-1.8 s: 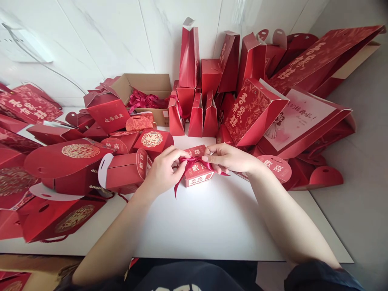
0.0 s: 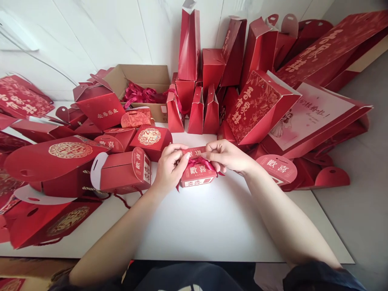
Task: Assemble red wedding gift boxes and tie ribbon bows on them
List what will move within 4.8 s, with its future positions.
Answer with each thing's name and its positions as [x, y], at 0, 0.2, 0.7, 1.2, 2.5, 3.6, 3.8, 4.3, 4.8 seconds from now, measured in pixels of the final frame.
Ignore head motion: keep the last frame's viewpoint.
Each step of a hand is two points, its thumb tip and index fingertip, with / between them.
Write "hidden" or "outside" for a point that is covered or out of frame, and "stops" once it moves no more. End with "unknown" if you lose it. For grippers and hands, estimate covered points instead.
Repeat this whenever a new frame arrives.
left hand: [188, 154]/[187, 163] [187, 154]/[189, 158] [185, 151]/[188, 160] [185, 151]/[185, 163] [191, 156]/[187, 167] [186, 151]/[186, 164] [186, 151]/[186, 165] [185, 154]/[182, 165] [187, 156]/[184, 154]
right hand: [201, 157]/[213, 162] [202, 155]/[214, 158] [203, 147]/[212, 156] [205, 161]/[209, 162] [204, 154]/[220, 160] [204, 154]/[209, 160] [203, 155]/[205, 166] [201, 159]/[206, 168] [204, 156]/[208, 166]

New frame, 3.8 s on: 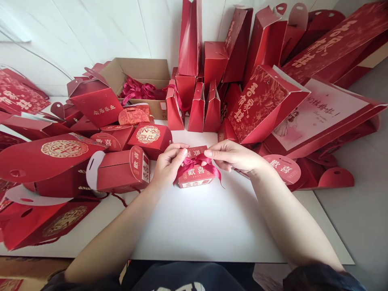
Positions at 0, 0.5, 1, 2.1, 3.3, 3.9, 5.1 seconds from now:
left hand: [186, 150]/[185, 165] [184, 153]/[181, 165] [187, 155]/[184, 153] [190, 162]/[182, 169] [179, 160]/[187, 160] [192, 169]/[184, 168] [189, 163]/[182, 175]
right hand: [204, 155]/[205, 166] [202, 159]/[206, 168] [204, 155]/[208, 166] [204, 153]/[216, 162] [201, 147]/[213, 154] [200, 148]/[211, 155] [202, 164]/[211, 173]

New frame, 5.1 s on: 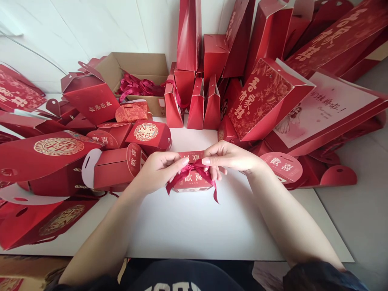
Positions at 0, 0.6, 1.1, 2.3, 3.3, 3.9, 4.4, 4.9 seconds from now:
small red gift box with ribbon bow: [192, 171] [190, 166] [190, 160] [190, 158] [191, 162] [196, 165] [201, 170] [201, 168]
left hand: [188, 161]/[180, 174] [181, 153]/[167, 167] [176, 144]/[173, 159] [181, 149]/[171, 164] [188, 157]/[170, 163] [191, 167]/[178, 171] [192, 169]/[186, 182] [190, 168]/[185, 179]
right hand: [201, 162]/[210, 171] [198, 154]/[207, 161] [202, 145]/[207, 156] [212, 143]/[216, 150] [210, 176]/[221, 181] [208, 162]/[212, 168] [210, 160]/[221, 169] [211, 155]/[220, 167]

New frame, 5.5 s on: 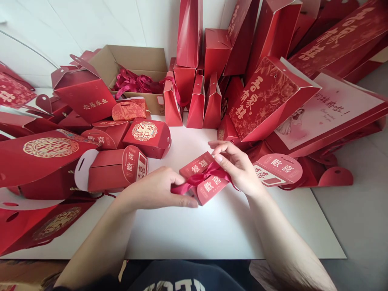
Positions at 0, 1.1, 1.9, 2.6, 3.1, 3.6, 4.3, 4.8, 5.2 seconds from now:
left hand: [196, 207]/[175, 202] [185, 169]/[191, 170] [201, 184]/[196, 188] [198, 168]/[199, 179] [196, 169]/[188, 183] [199, 169]/[191, 174] [198, 168]/[193, 174] [199, 171]/[200, 165] [199, 166]/[191, 172]
right hand: [215, 156]/[214, 159] [187, 217]/[184, 214] [197, 222]/[200, 225] [200, 212]/[209, 218] [202, 201]/[214, 214] [210, 186]/[227, 207] [230, 198]/[223, 201] [223, 173]/[217, 173] [218, 189]/[215, 200]

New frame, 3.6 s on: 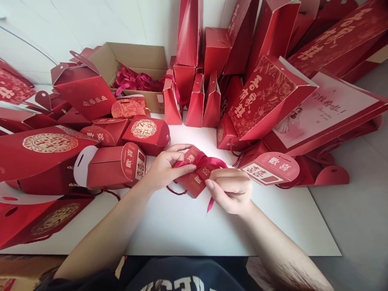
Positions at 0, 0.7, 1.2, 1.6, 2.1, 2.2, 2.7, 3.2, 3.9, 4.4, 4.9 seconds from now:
left hand: [197, 167]/[189, 172] [196, 165]/[191, 171] [197, 168]/[198, 163] [198, 163]/[189, 170] [199, 176]/[194, 166] [199, 175]/[193, 167] [197, 169]/[191, 167] [192, 167]/[186, 167] [183, 153]/[176, 167] stops
right hand: [208, 183]/[224, 203] [227, 194]/[220, 197] [221, 170]/[214, 171] [216, 186]/[213, 197] [207, 152]/[205, 154] [198, 154]/[199, 156] [196, 157]/[197, 167] [204, 158]/[205, 167] [200, 164]/[213, 173] [193, 171]/[210, 180] [201, 175]/[213, 177]

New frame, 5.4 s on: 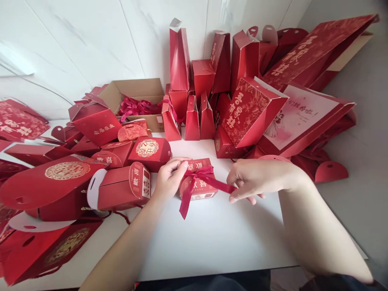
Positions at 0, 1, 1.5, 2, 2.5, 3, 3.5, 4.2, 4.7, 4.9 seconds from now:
left hand: [188, 163]/[189, 173] [187, 165]/[189, 172] [199, 175]/[196, 178] [199, 180]/[195, 176] [199, 180]/[196, 179] [199, 182]/[196, 178] [192, 176]/[186, 182] [185, 167]/[179, 178] stops
right hand: [229, 198]/[246, 196] [204, 173]/[215, 177] [203, 168]/[213, 174] [204, 180]/[211, 183] [207, 176]/[213, 181] [203, 173]/[216, 178] [207, 177]/[216, 179] [205, 171]/[215, 176] stops

